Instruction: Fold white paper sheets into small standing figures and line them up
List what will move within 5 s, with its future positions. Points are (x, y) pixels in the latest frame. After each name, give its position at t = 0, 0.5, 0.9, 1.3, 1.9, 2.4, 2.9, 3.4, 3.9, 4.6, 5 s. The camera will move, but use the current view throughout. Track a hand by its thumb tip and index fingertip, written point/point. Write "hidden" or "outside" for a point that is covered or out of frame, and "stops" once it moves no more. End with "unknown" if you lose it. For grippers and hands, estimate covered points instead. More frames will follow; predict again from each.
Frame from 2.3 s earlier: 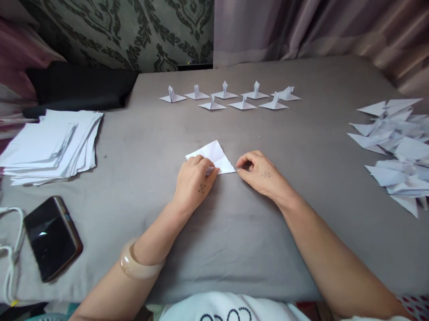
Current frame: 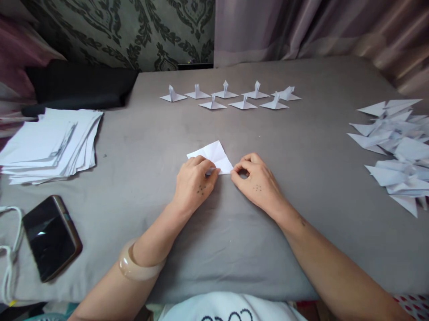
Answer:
partly folded white paper: (212, 158) (212, 157) (212, 158) (213, 157) (213, 158) (212, 158) (246, 154) stops
right hand: (235, 172)/(234, 176) (235, 172)/(235, 176) (237, 171)/(238, 167) (229, 169)/(237, 164) (223, 171)/(236, 163) (235, 174)/(234, 162) (241, 174)/(229, 170) (235, 174)/(233, 174) (235, 171)/(234, 174) (237, 165)/(237, 169) (237, 165)/(237, 168)

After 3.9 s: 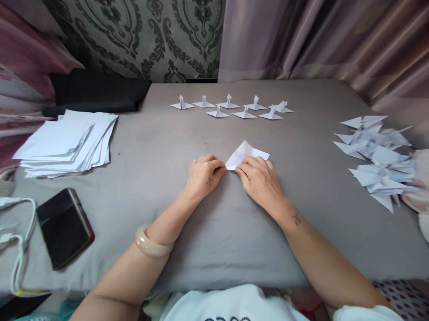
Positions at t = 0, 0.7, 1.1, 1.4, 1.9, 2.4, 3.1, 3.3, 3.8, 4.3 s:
left hand: (224, 168)/(226, 170) (225, 167)/(224, 170) (223, 166)/(222, 166) (220, 166)/(223, 166) (213, 165)/(224, 160) (226, 173)/(237, 172) (227, 176)/(239, 170) (228, 177)/(239, 171) (224, 179)/(237, 173) (224, 171)/(228, 167)
right hand: (238, 169)/(236, 173) (240, 165)/(239, 169) (239, 165)/(239, 168) (239, 164)/(239, 168) (239, 165)/(240, 167) (245, 172)/(241, 166) (262, 169)/(256, 162) (251, 177)/(244, 171) (246, 180)/(237, 170) (244, 183)/(236, 171)

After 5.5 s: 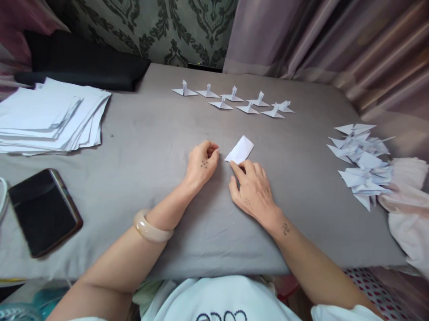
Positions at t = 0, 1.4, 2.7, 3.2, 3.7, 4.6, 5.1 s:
partly folded white paper: (239, 152) (241, 150) (231, 160) (229, 155) (228, 156) (225, 156) (225, 156)
left hand: (217, 152)/(218, 150) (218, 163)/(228, 158) (230, 170)/(233, 171) (234, 169)/(235, 170) (235, 170)/(229, 173) (228, 165)/(225, 166) (228, 164)/(225, 166)
right hand: (234, 178)/(231, 162) (244, 170)/(244, 157) (250, 160)/(243, 152) (250, 173)/(240, 168) (245, 172)/(242, 173) stops

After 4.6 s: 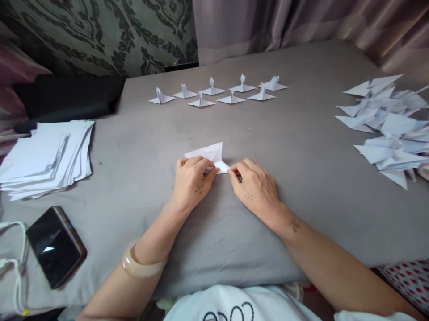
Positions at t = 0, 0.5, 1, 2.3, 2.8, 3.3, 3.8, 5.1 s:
partly folded white paper: (210, 160) (210, 159) (211, 159) (212, 162) (210, 161) (211, 162) (232, 164) (230, 159)
left hand: (216, 168)/(213, 170) (216, 167)/(213, 169) (216, 168)/(214, 170) (214, 170)/(213, 164) (208, 168)/(208, 156) (206, 167)/(209, 164) (215, 173)/(218, 175) (214, 173)/(216, 175)
right hand: (233, 171)/(234, 176) (234, 170)/(233, 175) (236, 172)/(237, 177) (232, 183)/(223, 182) (222, 190)/(215, 173) (225, 186)/(223, 178) (232, 176)/(227, 169) (233, 167)/(233, 172)

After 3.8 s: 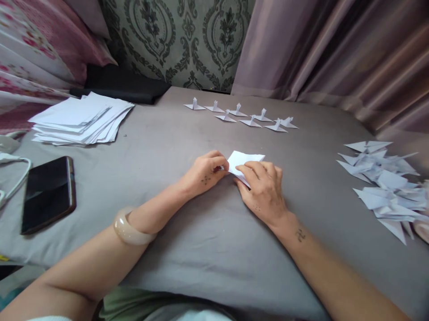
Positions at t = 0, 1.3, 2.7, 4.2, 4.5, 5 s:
left hand: (226, 170)/(228, 173) (224, 172)/(224, 176) (216, 172)/(222, 173) (222, 171)/(223, 175) (222, 173)/(221, 174) (224, 170)/(222, 171)

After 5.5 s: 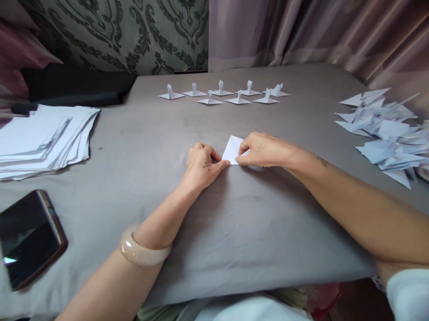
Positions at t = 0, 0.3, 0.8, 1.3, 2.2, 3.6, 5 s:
partly folded white paper: (236, 152) (235, 152) (237, 151) (245, 151) (239, 149) (236, 149) (233, 149)
left hand: (227, 162)/(220, 163) (215, 166)/(217, 162) (223, 171)/(238, 170) (224, 170)/(236, 170) (224, 172)/(241, 167) (225, 160)/(226, 159) (215, 157)/(222, 156)
right hand: (243, 161)/(242, 163) (244, 161)/(243, 164) (242, 163)/(244, 164) (261, 166)/(256, 170) (249, 177)/(240, 169) (244, 179)/(234, 168) (236, 184)/(231, 167)

